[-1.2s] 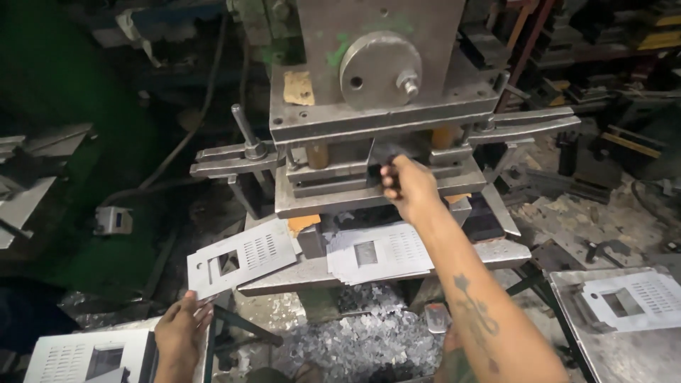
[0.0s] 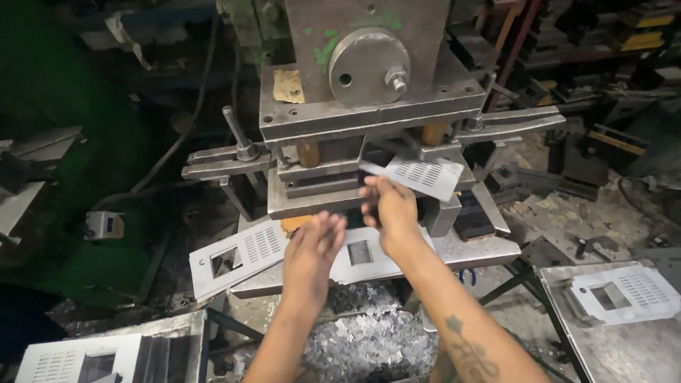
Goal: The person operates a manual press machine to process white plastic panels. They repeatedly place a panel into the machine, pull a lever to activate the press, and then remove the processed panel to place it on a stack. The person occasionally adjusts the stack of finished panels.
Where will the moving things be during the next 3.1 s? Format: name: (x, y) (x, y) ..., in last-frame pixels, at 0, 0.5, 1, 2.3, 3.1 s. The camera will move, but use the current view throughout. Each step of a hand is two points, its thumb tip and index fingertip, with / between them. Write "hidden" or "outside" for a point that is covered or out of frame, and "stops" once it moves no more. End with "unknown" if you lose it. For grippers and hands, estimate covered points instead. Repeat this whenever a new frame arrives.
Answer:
white slotted panel with square cutout: (410, 176) (374, 186) (382, 152) (383, 163) (378, 249)
left hand: (312, 221)/(327, 217) (277, 315)/(287, 314) (275, 330)/(284, 328) (188, 291)/(194, 296) (186, 304)/(199, 297)
right hand: (382, 177)/(367, 182) (381, 200)/(377, 210) (380, 163)/(374, 159) (376, 165)/(371, 163) (403, 267)/(398, 275)

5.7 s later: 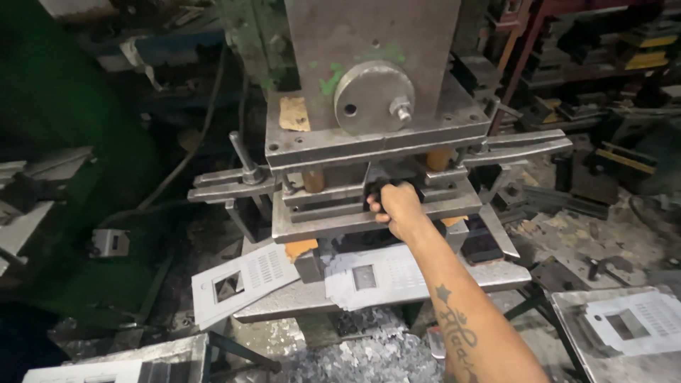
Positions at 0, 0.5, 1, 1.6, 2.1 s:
white slotted panel with square cutout: (392, 177) (393, 178) (393, 181) (383, 271) (384, 277)
white slotted panel with square cutout: (245, 281) (245, 281) (245, 281) (243, 278) (225, 297)
right hand: (381, 192)/(374, 190) (380, 189)/(374, 190) (384, 190)/(374, 185) (403, 295)/(397, 301) (403, 315)/(397, 331)

